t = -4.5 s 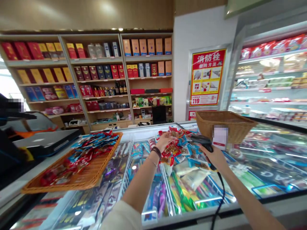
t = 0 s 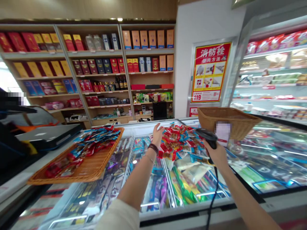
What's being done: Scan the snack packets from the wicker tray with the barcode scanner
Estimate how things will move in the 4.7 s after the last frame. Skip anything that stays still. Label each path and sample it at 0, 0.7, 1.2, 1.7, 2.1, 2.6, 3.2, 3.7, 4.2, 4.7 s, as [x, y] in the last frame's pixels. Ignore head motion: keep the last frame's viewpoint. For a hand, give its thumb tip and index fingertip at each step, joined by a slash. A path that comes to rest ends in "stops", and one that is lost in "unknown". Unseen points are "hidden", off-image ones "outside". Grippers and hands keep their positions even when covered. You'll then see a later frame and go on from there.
black handheld barcode scanner: [207, 136] [133, 142] [133, 145] [130, 148] [144, 142] [141, 147] [151, 141] [208, 130] [190, 133] [136, 139]
red snack packet: hidden hidden [71, 166] [86, 145] [126, 148] [127, 147] [129, 146] [163, 130] hidden hidden
left hand: [164, 128]/[162, 124] [79, 162]/[69, 155] [80, 161]/[66, 164] [98, 140]/[105, 143] [123, 143]/[127, 143] [131, 150]/[128, 147] [133, 147]/[131, 145] [166, 134]/[163, 129] [146, 136]/[147, 130] [93, 164]/[88, 155]
right hand: [202, 140]/[206, 148] [130, 148]/[135, 153] [130, 152]/[134, 153] [127, 155]/[132, 156] [140, 148]/[146, 153] [138, 153]/[144, 158] [149, 147]/[153, 152] [203, 135]/[208, 143] [187, 138]/[192, 145] [134, 146]/[139, 151]

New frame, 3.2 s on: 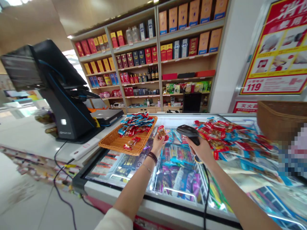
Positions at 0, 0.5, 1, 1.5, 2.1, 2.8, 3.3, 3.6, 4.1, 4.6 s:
black handheld barcode scanner: [189, 132] [284, 133] [245, 132] [172, 128] [163, 135] [190, 131] [182, 134] [182, 135] [179, 137] [175, 141]
red snack packet: [162, 134] [201, 123] hidden hidden hidden hidden hidden hidden hidden hidden
red snack packet: [131, 143] [131, 143] [131, 143] [131, 143] [130, 134] [146, 134] [159, 135] [157, 134] stops
left hand: [167, 135]/[164, 133] [205, 128]/[201, 122] [182, 126]/[183, 120] [133, 142]/[130, 135] [131, 138]/[131, 137] unknown
right hand: [186, 138]/[191, 145] [272, 137]/[279, 150] [240, 137]/[247, 148] [170, 134]/[174, 140] [162, 142]/[165, 142] [185, 135]/[189, 143] [180, 141]/[185, 146] [179, 141]/[185, 147] [178, 143]/[183, 148] [176, 148]/[178, 149]

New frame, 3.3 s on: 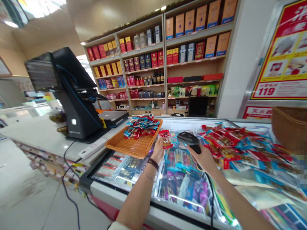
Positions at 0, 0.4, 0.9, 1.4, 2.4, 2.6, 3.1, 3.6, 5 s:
black handheld barcode scanner: [190, 139] [189, 140] [186, 142] [182, 146] [295, 150] [306, 156] [238, 136] [184, 136] [179, 141]
red snack packet: [166, 139] [163, 137] [163, 139] [162, 139] [211, 134] hidden hidden hidden hidden
left hand: [162, 134]/[166, 137] [160, 134]/[166, 137] [161, 133]/[165, 133] [157, 133]/[162, 131] [217, 137]/[213, 133] [232, 131]/[227, 123] [164, 128]/[163, 124] [139, 138]/[135, 131] [136, 131]/[137, 130]
right hand: [187, 146]/[192, 152] [186, 146]/[192, 153] [185, 149]/[190, 154] [183, 153]/[185, 154] [287, 155]/[295, 168] [300, 161]/[306, 174] [234, 142]/[240, 150] [182, 141]/[186, 145] [179, 148]/[181, 146]

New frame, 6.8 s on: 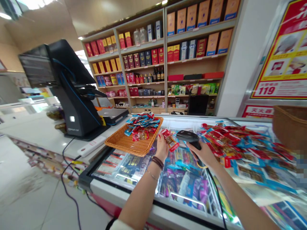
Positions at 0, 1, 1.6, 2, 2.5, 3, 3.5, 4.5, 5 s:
black handheld barcode scanner: [189, 137] [184, 144] [220, 138] [301, 149] [253, 140] [183, 133] [175, 139] [184, 139] [189, 136]
red snack packet: [169, 139] [164, 139] [199, 135] [226, 132] hidden hidden hidden hidden hidden
red snack packet: hidden hidden hidden hidden hidden [140, 135] [141, 133] [166, 134] [167, 134]
right hand: [186, 143]/[192, 149] [183, 150]/[190, 155] [218, 144]/[226, 153] [290, 153]/[300, 169] [247, 145]/[255, 156] [181, 139]/[185, 145] [174, 145]/[177, 145] [183, 144]/[187, 151] [186, 143]/[191, 150]

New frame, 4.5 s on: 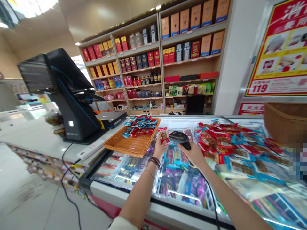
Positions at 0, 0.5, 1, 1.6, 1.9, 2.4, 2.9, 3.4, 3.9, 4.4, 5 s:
black handheld barcode scanner: [180, 138] [184, 135] [265, 141] [248, 138] [196, 129] [173, 131] [171, 133] [176, 136] [178, 138] [187, 136] [189, 137]
red snack packet: [164, 135] [164, 135] [194, 127] hidden hidden hidden hidden hidden hidden hidden hidden
blue snack packet: hidden hidden hidden hidden hidden hidden hidden hidden [139, 134] [162, 124] [168, 134]
left hand: [168, 140]/[164, 134] [168, 140]/[164, 134] [197, 133]/[193, 129] [187, 132]/[184, 125] [146, 129]/[146, 124] [144, 129]/[143, 118] [140, 131]/[145, 125] [144, 141]/[143, 136] [139, 135]/[140, 134] [164, 132]/[160, 122] [169, 136]/[169, 135]
right hand: [178, 144]/[183, 150] [182, 142]/[187, 149] [258, 145]/[266, 156] [243, 143]/[248, 152] [194, 134]/[199, 140] [171, 136]/[176, 142] [170, 138]/[173, 141] [174, 142]/[177, 146] [177, 144]/[180, 148] [184, 142]/[189, 149] [186, 142]/[191, 149]

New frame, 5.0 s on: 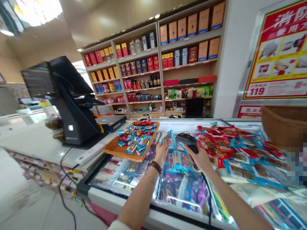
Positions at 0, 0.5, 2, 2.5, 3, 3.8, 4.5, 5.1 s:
black handheld barcode scanner: [188, 141] hidden [271, 144] [246, 141] [175, 137] [167, 142] [181, 145] [180, 145]
blue snack packet: [167, 138] [166, 138] [206, 135] hidden hidden hidden hidden hidden
blue snack packet: hidden hidden hidden hidden hidden [142, 138] [167, 136] [164, 137]
left hand: [168, 140]/[168, 139] [169, 144]/[167, 137] [206, 137]/[203, 134] [186, 132]/[184, 125] [144, 143]/[144, 137] [140, 135]/[141, 136] [163, 134]/[164, 134] [161, 134]/[162, 135]

